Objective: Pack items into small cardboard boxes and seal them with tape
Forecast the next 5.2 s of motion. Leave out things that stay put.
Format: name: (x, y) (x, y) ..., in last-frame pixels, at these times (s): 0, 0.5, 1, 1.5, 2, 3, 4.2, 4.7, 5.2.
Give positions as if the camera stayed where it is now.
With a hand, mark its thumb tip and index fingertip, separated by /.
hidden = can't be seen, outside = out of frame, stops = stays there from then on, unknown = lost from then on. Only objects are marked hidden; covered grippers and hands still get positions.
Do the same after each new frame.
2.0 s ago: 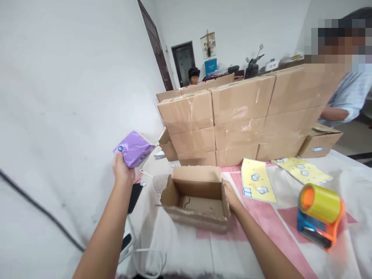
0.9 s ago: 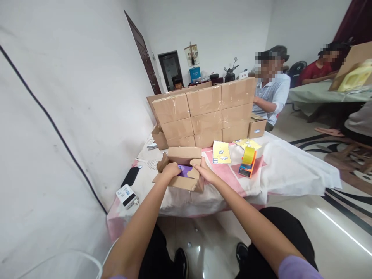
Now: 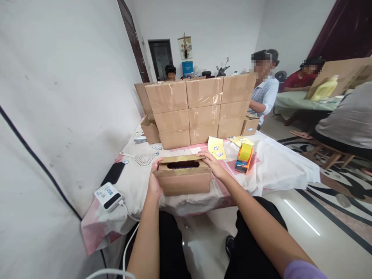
orange and blue tape dispenser with yellow roll: (244, 158) (244, 158) (244, 158) (244, 158) (244, 158) (240, 159) (223, 169) (223, 168) (224, 162)
left hand: (156, 163)/(162, 158) (166, 163)/(165, 163) (172, 168)/(169, 160) (170, 168)/(169, 159) (204, 170)/(203, 165) (199, 169)/(199, 163) (219, 172)/(216, 155) (215, 168)/(215, 163) (223, 173)/(222, 175)
right hand: (203, 158)/(197, 157) (205, 168)/(205, 146) (206, 169)/(204, 146) (206, 168)/(203, 146) (205, 166)/(204, 145) (237, 154)/(243, 156) (230, 166)/(219, 156) (226, 164)/(221, 157) (224, 163)/(223, 159)

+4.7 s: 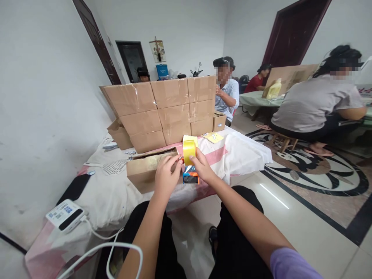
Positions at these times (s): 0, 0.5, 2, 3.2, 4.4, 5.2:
orange and blue tape dispenser with yellow roll: (190, 160) (190, 155) hidden (206, 151) (204, 150) (200, 151)
left hand: (180, 162)/(182, 157) (188, 165)/(189, 167) (198, 169)/(196, 169) (200, 172)/(197, 172) (198, 169)/(196, 170) (196, 170)/(192, 171)

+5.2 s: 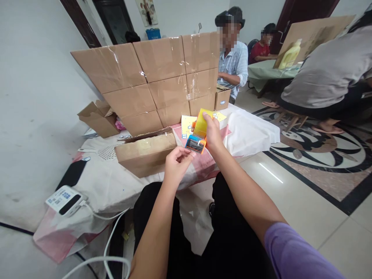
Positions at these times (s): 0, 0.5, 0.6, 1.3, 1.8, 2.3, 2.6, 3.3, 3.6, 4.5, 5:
small cardboard box: (145, 153) (145, 153) (145, 153) (145, 153) (145, 153) (145, 153) (145, 153) (145, 153) (145, 153) (145, 153) (155, 153)
strip of clear tape: hidden hidden hidden hidden hidden hidden hidden hidden (188, 154) (166, 157) (160, 137)
left hand: (195, 153)/(191, 155) (196, 154)/(189, 156) (196, 154)/(189, 156) (197, 157)/(187, 158) (195, 157)/(186, 159) (192, 155)/(191, 157) (193, 153)/(193, 157) (192, 153)/(192, 157) (188, 152)/(189, 154) (162, 151)/(163, 151) (142, 145)/(142, 137)
right hand: (203, 110)/(202, 117) (203, 109)/(201, 117) (202, 110)/(201, 117) (200, 111)/(200, 118) (200, 113)/(199, 119) (201, 112)/(201, 118) (202, 112)/(201, 119) (201, 112)/(200, 119) (204, 112)/(203, 117) (167, 148)/(168, 151) (157, 137)/(162, 141)

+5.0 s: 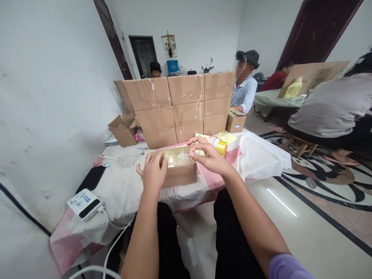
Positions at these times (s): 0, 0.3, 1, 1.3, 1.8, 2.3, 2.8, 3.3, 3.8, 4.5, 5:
small cardboard box: (176, 167) (172, 168) (172, 165) (173, 166) (174, 167) (174, 166) (173, 167) (173, 166) (173, 166) (173, 167) (166, 166)
strip of clear tape: (189, 154) (152, 144) hidden hidden hidden hidden hidden hidden hidden hidden hidden
left hand: (165, 159)/(165, 151) (171, 164)/(170, 158) (168, 168)/(168, 161) (164, 171)/(161, 162) (161, 172)/(160, 165) (163, 168)/(160, 162) (163, 168)/(160, 161) (164, 166)/(160, 161) (164, 166)/(160, 161) (164, 166)/(160, 161) (208, 146)/(210, 142)
right hand: (188, 154)/(191, 158) (155, 146)/(158, 150) (158, 156)/(159, 157) (156, 159)/(162, 153) (201, 143)/(202, 140) (203, 145)/(204, 142) (204, 142)/(206, 140) (204, 141)/(205, 139) (205, 152)/(203, 150) (204, 140)/(203, 140) (214, 142)/(213, 144)

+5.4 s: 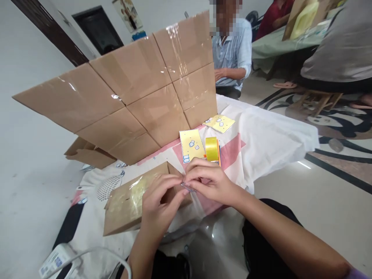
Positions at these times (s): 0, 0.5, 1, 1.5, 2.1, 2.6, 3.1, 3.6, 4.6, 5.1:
small blue and white sticker: (186, 186) (185, 207) (190, 210) (189, 213) (184, 210) (183, 209) (181, 209) (180, 207) (176, 204) (175, 204)
white sticker backing paper: hidden hidden hidden hidden hidden (183, 199) (183, 196) (184, 195) (185, 192) (185, 192)
left hand: (183, 187)/(184, 184) (178, 204)/(175, 204) (178, 206)/(180, 206) (176, 209)/(180, 211) (173, 207)/(177, 209) (173, 208)/(177, 208) (173, 207)/(176, 208) (174, 205)/(175, 208) (168, 204)/(173, 207) (168, 204)/(172, 206)
right hand: (187, 183)/(184, 186) (180, 199)/(175, 205) (186, 200)/(182, 206) (186, 201)/(181, 208) (190, 196)/(182, 203) (191, 196)/(183, 202) (192, 193)/(185, 199) (192, 192)/(187, 198) (192, 190)/(190, 196) (193, 189)/(192, 196)

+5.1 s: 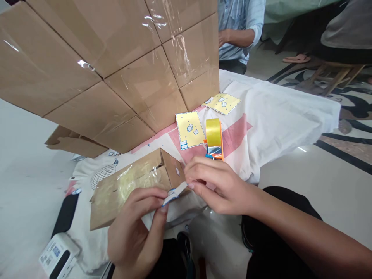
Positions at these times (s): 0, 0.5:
white sticker backing paper: (182, 187) (197, 162)
left hand: (161, 201)/(165, 205) (165, 194)/(159, 190)
right hand: (192, 184)/(190, 192) (205, 162)/(206, 166)

